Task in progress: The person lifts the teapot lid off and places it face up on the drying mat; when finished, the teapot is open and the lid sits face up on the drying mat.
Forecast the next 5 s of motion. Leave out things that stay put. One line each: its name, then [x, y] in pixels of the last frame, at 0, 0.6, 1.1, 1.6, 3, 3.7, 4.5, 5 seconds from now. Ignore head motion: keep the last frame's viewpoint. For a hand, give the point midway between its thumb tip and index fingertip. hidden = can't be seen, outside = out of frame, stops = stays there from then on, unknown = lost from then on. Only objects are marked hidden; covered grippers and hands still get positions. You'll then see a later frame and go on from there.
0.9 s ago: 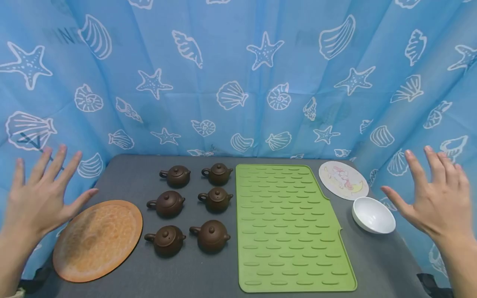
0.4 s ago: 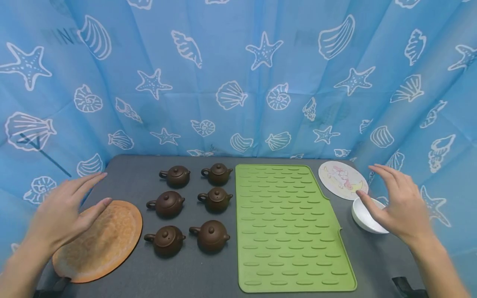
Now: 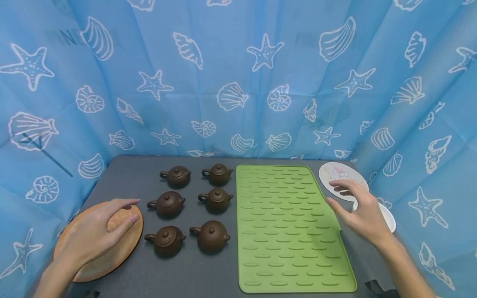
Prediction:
brown clay teapot lid: [212, 230] [212, 230] [212, 230] [211, 230] [235, 215] [251, 212] [250, 224] [250, 224]
left hand: [145, 209] [183, 230] [200, 228] stops
right hand: [334, 193] [273, 204] [225, 223] [213, 231] [239, 208] [254, 212] [254, 224] [251, 224]

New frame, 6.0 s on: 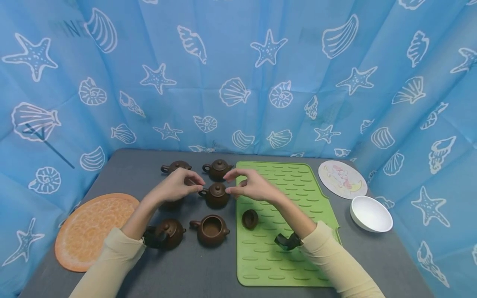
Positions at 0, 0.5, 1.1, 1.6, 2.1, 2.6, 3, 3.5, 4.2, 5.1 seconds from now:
brown clay teapot lid: [217, 190] [217, 190] [217, 190] [216, 190] [218, 186] [231, 182] [246, 180] [262, 192] [273, 217] [272, 217]
right hand: [230, 185] [219, 186] [221, 188] [221, 189] [223, 185] [237, 180] [250, 176] [264, 192] [278, 216] [272, 220]

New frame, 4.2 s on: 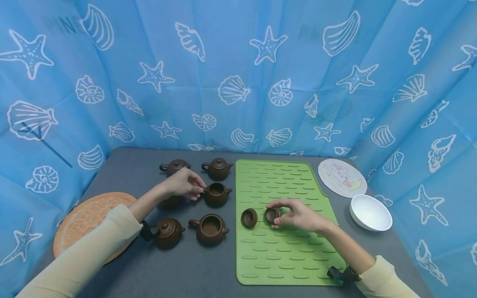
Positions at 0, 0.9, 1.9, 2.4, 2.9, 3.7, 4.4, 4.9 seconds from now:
brown clay teapot lid: [218, 163] [218, 163] [218, 163] [218, 163] [218, 163] [218, 162] [232, 158] [253, 162]
left hand: [208, 190] [208, 189] [206, 178] [207, 165] stops
right hand: [277, 215] [271, 219] [268, 188] [233, 166] [221, 161] [223, 160] [239, 155] [258, 159]

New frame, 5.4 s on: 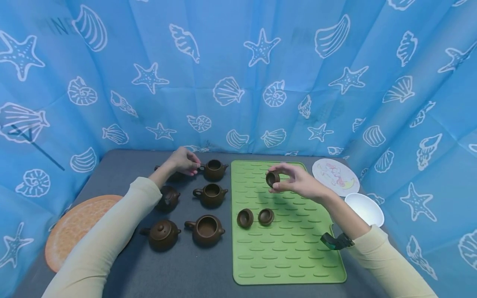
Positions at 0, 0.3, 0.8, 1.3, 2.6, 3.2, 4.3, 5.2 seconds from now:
brown clay teapot lid: [273, 179] [283, 196] [288, 216] stops
left hand: [204, 165] [204, 165] [204, 165] [204, 165] [166, 160] [164, 166] stops
right hand: [276, 180] [286, 195] [292, 217] [289, 218] [245, 170] [203, 159] [175, 164] [176, 160]

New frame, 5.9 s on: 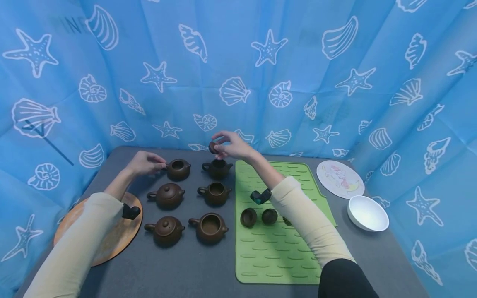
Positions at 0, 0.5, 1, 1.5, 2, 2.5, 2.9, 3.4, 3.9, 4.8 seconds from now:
small brown clay teapot lid: [214, 147] [237, 160] [248, 179] [247, 193] stops
right hand: [218, 143] [237, 157] [251, 179] [250, 193] [249, 195] [252, 187] [247, 178] [220, 176] [184, 178] [170, 189]

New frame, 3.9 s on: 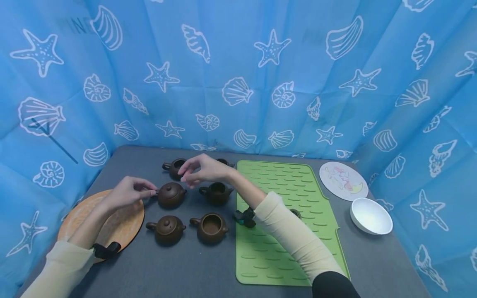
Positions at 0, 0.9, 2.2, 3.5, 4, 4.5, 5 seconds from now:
brown clay teapot lid: [170, 190] [168, 191] [204, 171] [271, 180] [271, 194] stops
right hand: [186, 178] [172, 189] [211, 168] [275, 179] [275, 192] [271, 194] [273, 189]

